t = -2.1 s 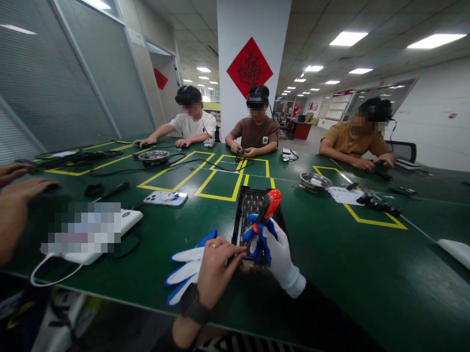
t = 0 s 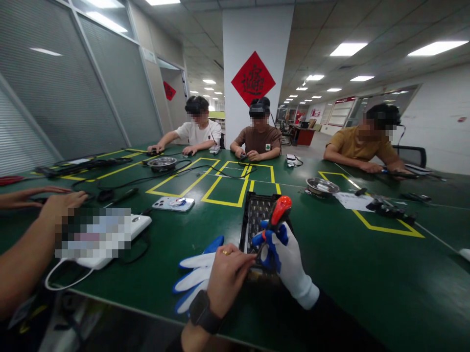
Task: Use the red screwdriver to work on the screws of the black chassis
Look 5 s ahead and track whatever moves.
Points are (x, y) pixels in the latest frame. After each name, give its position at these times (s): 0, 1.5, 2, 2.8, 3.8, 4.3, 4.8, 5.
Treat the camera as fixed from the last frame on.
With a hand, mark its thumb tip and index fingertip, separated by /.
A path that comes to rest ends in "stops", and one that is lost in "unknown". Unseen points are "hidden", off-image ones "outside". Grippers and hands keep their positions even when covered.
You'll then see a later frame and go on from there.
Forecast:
red and black screwdriver: (272, 224) (275, 228) (277, 223) (274, 222) (277, 225) (281, 224) (246, 248) (224, 239)
left hand: (250, 261)/(257, 258) (250, 260)/(257, 256) (250, 260)/(257, 256) (252, 261)/(260, 258) (251, 260)/(258, 257) (251, 258)/(258, 254) (250, 248)/(253, 238) (230, 247)/(226, 237)
right hand: (270, 231)/(267, 226) (269, 232)/(267, 227) (271, 230)/(268, 226) (273, 229)/(266, 225) (270, 229)/(268, 229) (280, 227)/(272, 221) (253, 242)/(244, 223) (275, 209)/(272, 192)

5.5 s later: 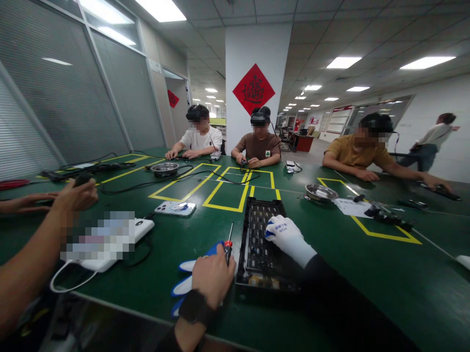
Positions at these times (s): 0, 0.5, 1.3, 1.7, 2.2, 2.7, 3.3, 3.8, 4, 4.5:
left hand: (231, 255)/(223, 254) (236, 246)/(230, 244) (254, 249)/(252, 254) (256, 254)/(256, 258) (258, 255)/(260, 259) (244, 257)/(246, 253) (244, 257)/(246, 254) (259, 266)/(261, 262) (264, 265)/(266, 264) (234, 251)/(224, 252)
right hand: (268, 237)/(271, 234) (271, 234)/(266, 232) (270, 239)/(270, 238) (271, 251)/(270, 254) (267, 254)/(269, 255) (279, 270)/(275, 269) (274, 273)/(275, 265) (275, 272)/(275, 266) (274, 271)/(274, 267) (276, 261)/(277, 255)

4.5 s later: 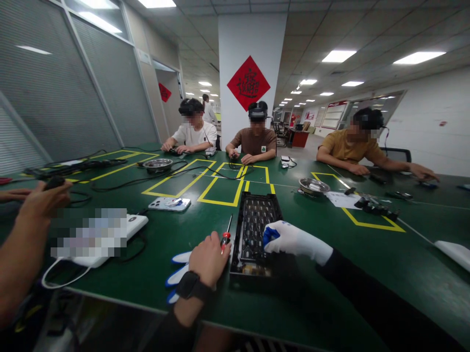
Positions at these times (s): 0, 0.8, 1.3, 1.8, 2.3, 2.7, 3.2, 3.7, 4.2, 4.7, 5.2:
red and black screwdriver: (225, 240) (258, 242) (285, 209) (287, 205) (287, 208) (288, 205) (288, 207) (287, 208) (287, 209) (283, 207) (281, 209)
left hand: (227, 243)/(218, 244) (253, 234)/(256, 244) (264, 238)/(266, 234) (265, 240)/(267, 241) (266, 245)/(266, 246) stops
right hand: (268, 250)/(270, 245) (258, 225)/(248, 212) (290, 210)/(283, 206) (286, 213)/(279, 208) (288, 216)/(279, 210) stops

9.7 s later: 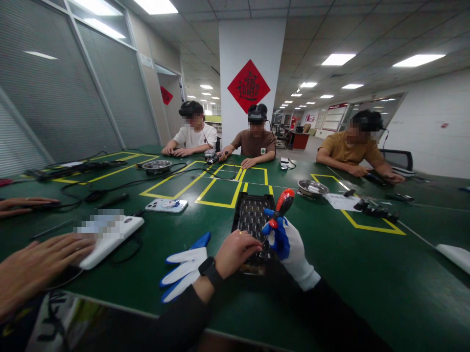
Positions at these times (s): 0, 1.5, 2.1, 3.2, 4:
red and black screwdriver: (276, 216) (277, 216) (282, 215) (288, 217) (297, 214)
left hand: (261, 249)/(262, 249) (261, 249)/(262, 249) (261, 248)/(263, 248) (245, 232)/(246, 231) (244, 231)/(242, 233)
right hand: (278, 220)/(272, 217) (278, 219)/(273, 219) (281, 217)/(277, 218) (290, 217)/(285, 210) (295, 217)/(291, 206)

